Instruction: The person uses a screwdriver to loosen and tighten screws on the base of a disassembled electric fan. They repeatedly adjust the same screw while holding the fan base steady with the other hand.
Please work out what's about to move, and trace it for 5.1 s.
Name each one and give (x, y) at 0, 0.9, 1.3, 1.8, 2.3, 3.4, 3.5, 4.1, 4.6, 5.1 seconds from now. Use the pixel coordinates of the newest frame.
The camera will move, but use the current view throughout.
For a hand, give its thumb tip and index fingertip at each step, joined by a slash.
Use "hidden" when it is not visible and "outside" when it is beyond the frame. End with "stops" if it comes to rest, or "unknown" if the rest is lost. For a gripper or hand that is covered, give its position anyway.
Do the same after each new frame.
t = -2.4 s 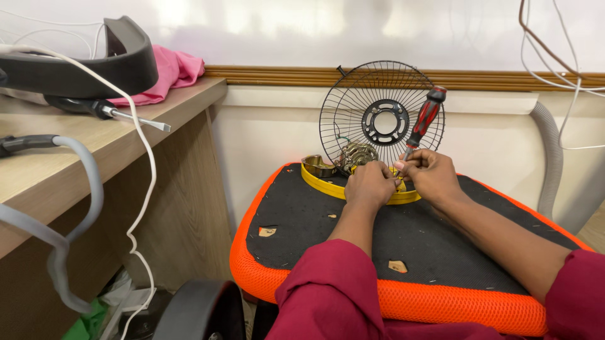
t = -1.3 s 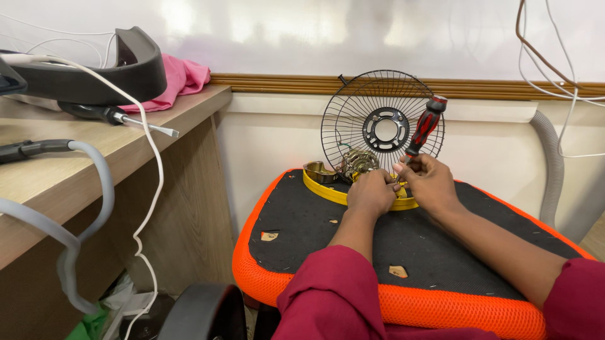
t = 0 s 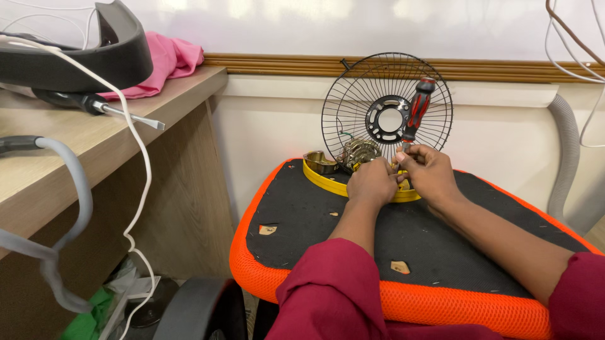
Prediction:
red and black screwdriver: (414, 120) (420, 121) (418, 117) (423, 121) stops

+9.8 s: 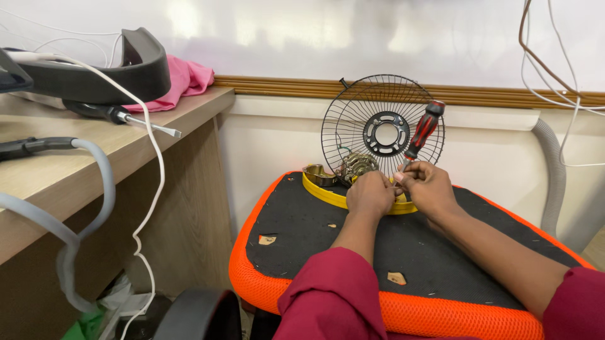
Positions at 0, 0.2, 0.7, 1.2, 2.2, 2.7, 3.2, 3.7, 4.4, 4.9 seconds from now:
red and black screwdriver: (421, 136) (415, 134) (411, 135) (416, 136) (429, 140) (417, 134) (412, 135) (413, 135) (408, 136) (408, 136)

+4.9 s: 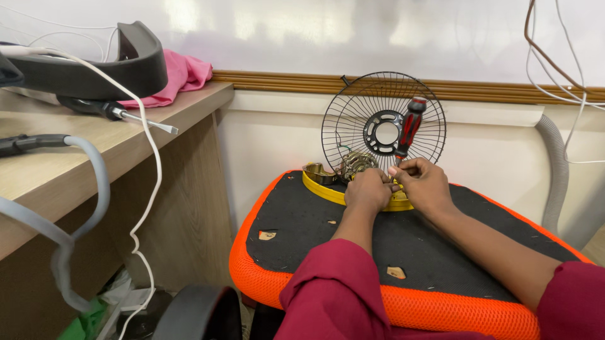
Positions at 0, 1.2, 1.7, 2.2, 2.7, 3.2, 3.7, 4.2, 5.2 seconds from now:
right hand: (391, 169)/(398, 172) (393, 166)/(389, 163) (398, 169)/(398, 170) (395, 169)/(392, 170) (396, 168)/(401, 170) (394, 170)/(399, 170) (395, 172)/(399, 170) (392, 171)/(396, 169) (393, 168)/(394, 166)

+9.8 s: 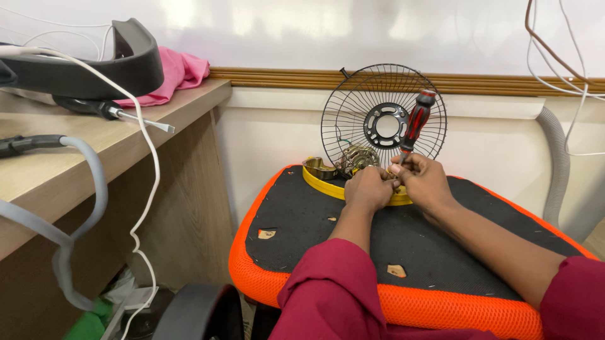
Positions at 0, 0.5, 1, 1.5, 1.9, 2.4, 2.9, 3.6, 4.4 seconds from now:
red and black screwdriver: (415, 127) (407, 131) (406, 127) (405, 124) (407, 128) (410, 128) (417, 128) (407, 126) (401, 127)

